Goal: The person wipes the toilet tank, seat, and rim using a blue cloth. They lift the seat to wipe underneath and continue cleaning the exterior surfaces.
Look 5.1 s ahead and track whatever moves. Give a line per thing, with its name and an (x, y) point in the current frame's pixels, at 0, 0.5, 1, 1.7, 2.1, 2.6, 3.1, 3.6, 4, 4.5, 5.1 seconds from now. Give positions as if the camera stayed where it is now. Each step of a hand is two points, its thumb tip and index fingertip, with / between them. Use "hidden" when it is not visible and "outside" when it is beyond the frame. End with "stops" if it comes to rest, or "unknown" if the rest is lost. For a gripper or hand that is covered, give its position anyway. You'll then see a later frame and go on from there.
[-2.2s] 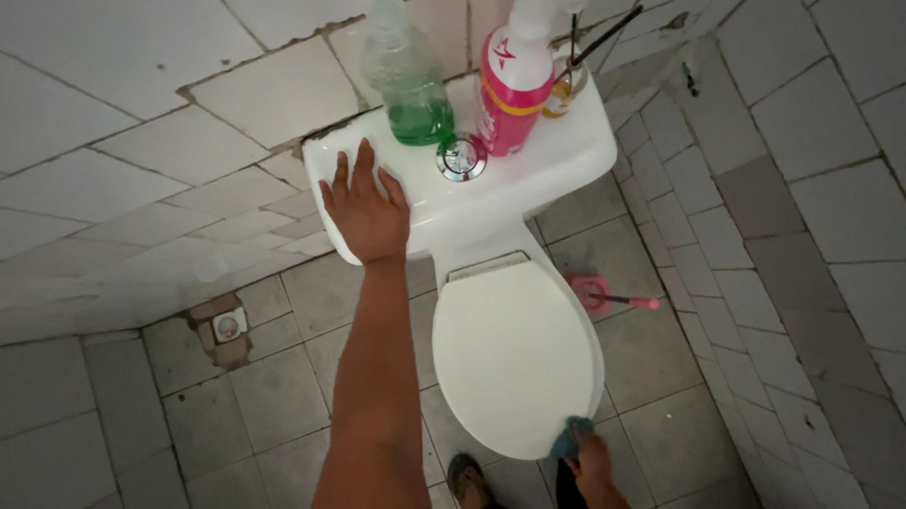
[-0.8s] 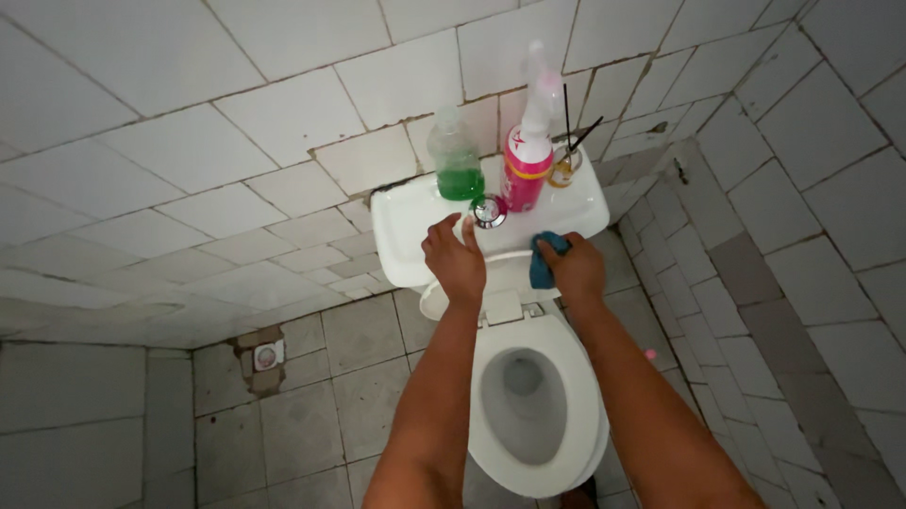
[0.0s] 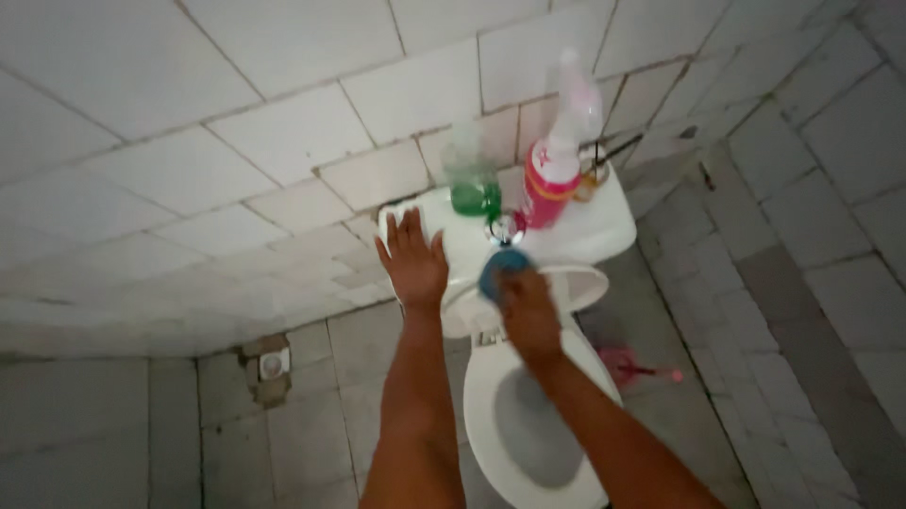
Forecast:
blue cloth: (503, 270) (467, 316) (562, 289) (572, 282) (551, 303) (499, 320) (515, 316) (526, 318) (491, 323) (539, 309) (544, 286)
left hand: (438, 229)/(412, 206) (428, 224)/(410, 201) (428, 228)/(412, 204) (426, 228)/(412, 204) stops
right hand: (507, 296)/(501, 276) (469, 321)/(473, 314) (573, 291)/(589, 287) (571, 288)/(583, 283) (548, 292)/(559, 296) (484, 314)/(497, 315) (501, 317)/(519, 320) (520, 305)/(527, 309) (484, 323)/(490, 318) (533, 304)/(542, 295) (525, 295)/(555, 281)

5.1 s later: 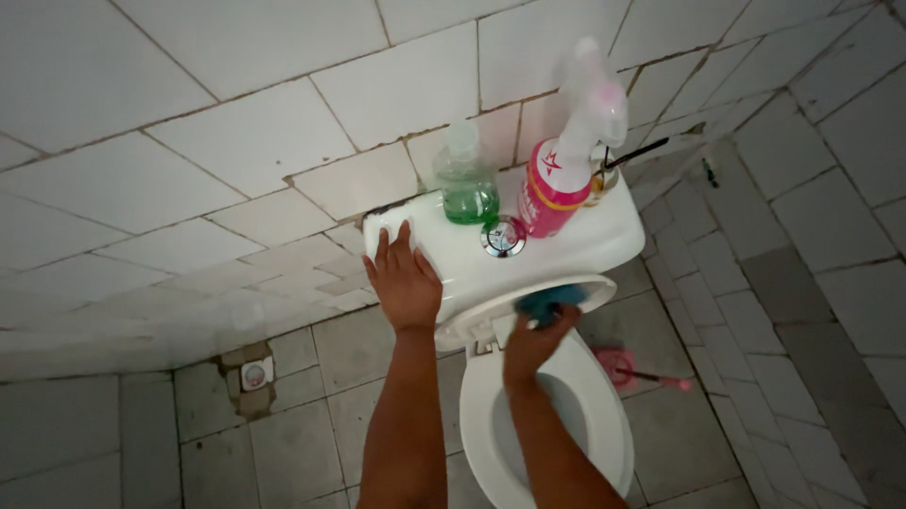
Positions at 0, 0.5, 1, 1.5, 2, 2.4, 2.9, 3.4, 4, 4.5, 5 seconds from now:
blue cloth: (548, 303) (453, 338) (504, 334) (561, 316) (552, 299) (469, 334) (541, 324) (556, 300) (545, 315) (544, 304) (590, 299)
right hand: (528, 312)/(559, 298) (454, 355)/(450, 337) (503, 333)/(504, 332) (577, 295)/(586, 290) (533, 307)/(566, 294) (462, 345)/(469, 331) (543, 313)/(561, 308) (531, 321)/(554, 304) (530, 321)/(564, 303) (518, 329)/(553, 300) (569, 292)/(607, 290)

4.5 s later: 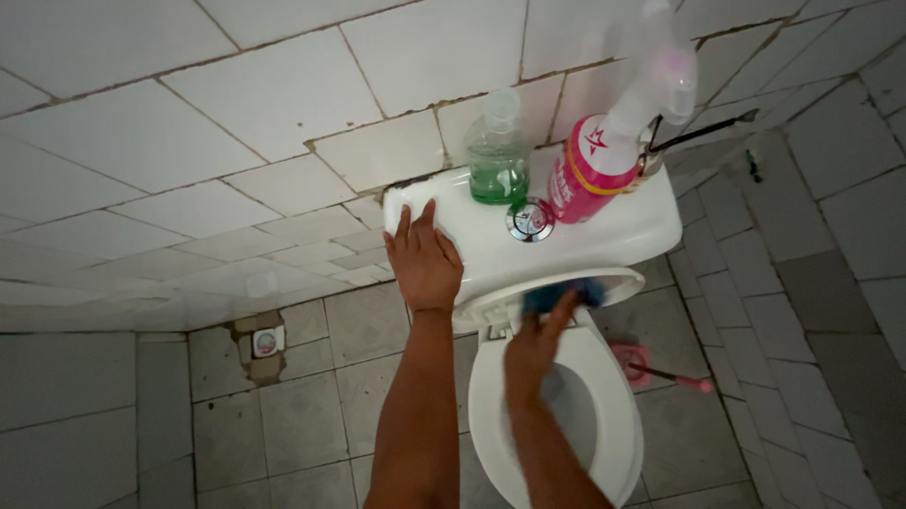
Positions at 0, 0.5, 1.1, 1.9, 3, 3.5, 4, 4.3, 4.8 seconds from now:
blue cloth: (562, 297) (609, 295) (536, 319) (464, 330) (584, 291) (603, 299) (574, 316) (522, 326) (474, 364)
right hand: (533, 322)/(572, 294) (587, 286)/(627, 287) (524, 295)/(544, 296) (445, 341)/(454, 328) (570, 308)/(600, 286) (596, 303)/(620, 290) (565, 319)/(571, 305) (516, 344)/(510, 322) (484, 380)/(465, 371)

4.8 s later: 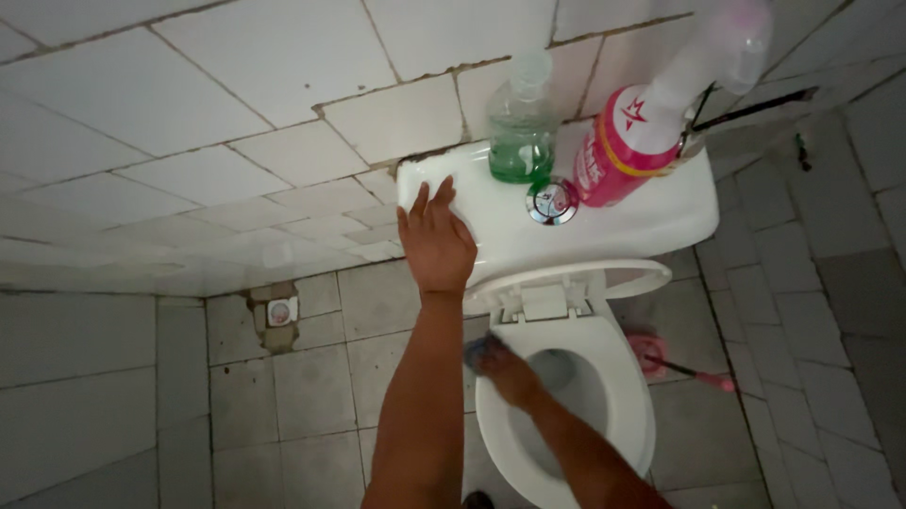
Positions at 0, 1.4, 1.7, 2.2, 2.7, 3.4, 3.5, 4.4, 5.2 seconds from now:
blue cloth: (481, 352) (479, 442) (508, 346) (621, 389) (567, 495) (614, 336) (591, 320) (554, 505) (568, 352)
right hand: (490, 368)/(471, 358) (499, 457)/(482, 454) (525, 369)/(511, 360) (624, 410)/(605, 390) (575, 495)/(567, 467) (600, 362)/(601, 332) (579, 347)/(579, 317) outside/(555, 484) (592, 369)/(575, 362)

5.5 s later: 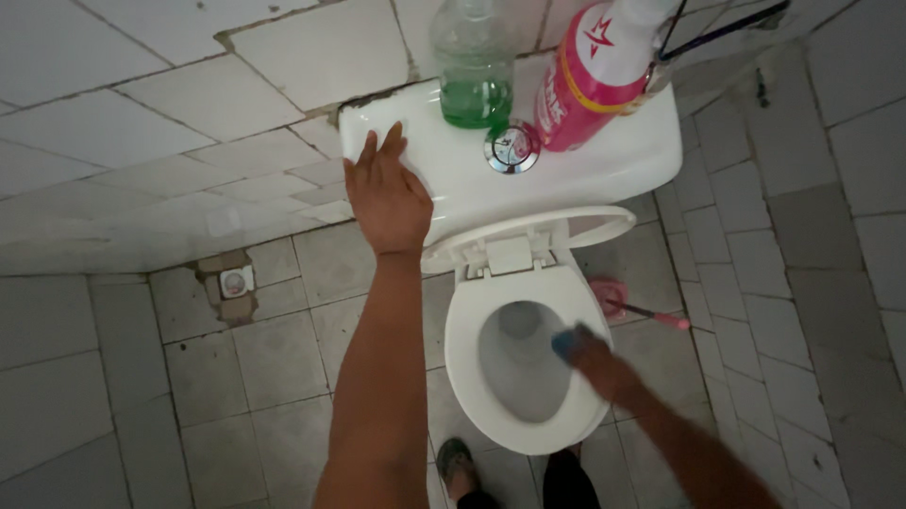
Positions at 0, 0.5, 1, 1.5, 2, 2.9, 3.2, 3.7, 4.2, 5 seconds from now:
blue cloth: (571, 344) (520, 414) (475, 311) (558, 321) (475, 355) (596, 326) (545, 267) (445, 341) (542, 446) (599, 345)
right hand: (583, 367)/(565, 348) (504, 448)/(508, 421) (471, 314)/(493, 299) (559, 306)/(575, 303) (447, 371)/(471, 339) (562, 336)/(584, 317) (519, 290)/(533, 264) (448, 370)/(439, 347) (535, 443)/(529, 426) (597, 350)/(605, 338)

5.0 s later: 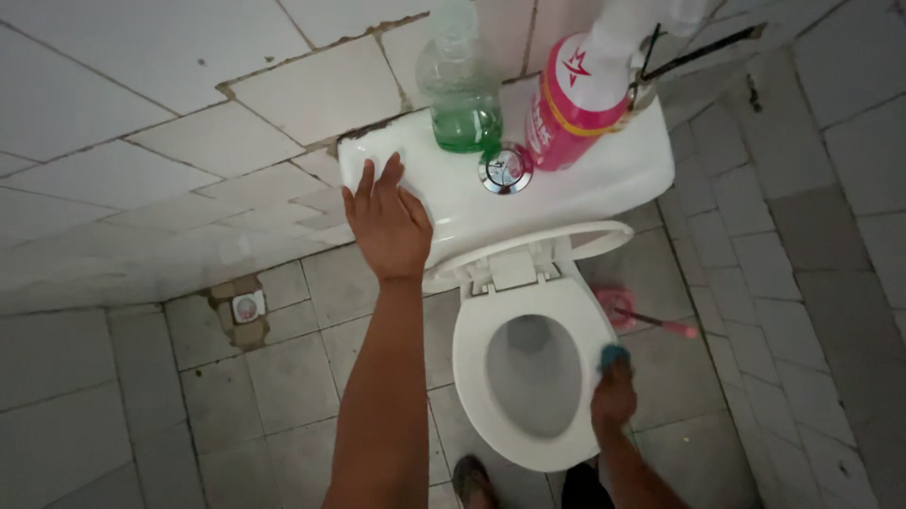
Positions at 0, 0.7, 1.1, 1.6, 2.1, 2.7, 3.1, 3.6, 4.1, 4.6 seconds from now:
blue cloth: (613, 359) (592, 312) (602, 419) (505, 453) (458, 329) (600, 341) (569, 453) (539, 448) (589, 328) (475, 305)
right hand: (612, 365)/(620, 352) (596, 321)/(594, 305) (594, 433)/(591, 415) (512, 481)/(491, 469) (477, 344)/(452, 336) (614, 367)/(589, 343) (572, 472)/(557, 445) (543, 456)/(529, 439) (592, 360)/(582, 333) (484, 320)/(466, 304)

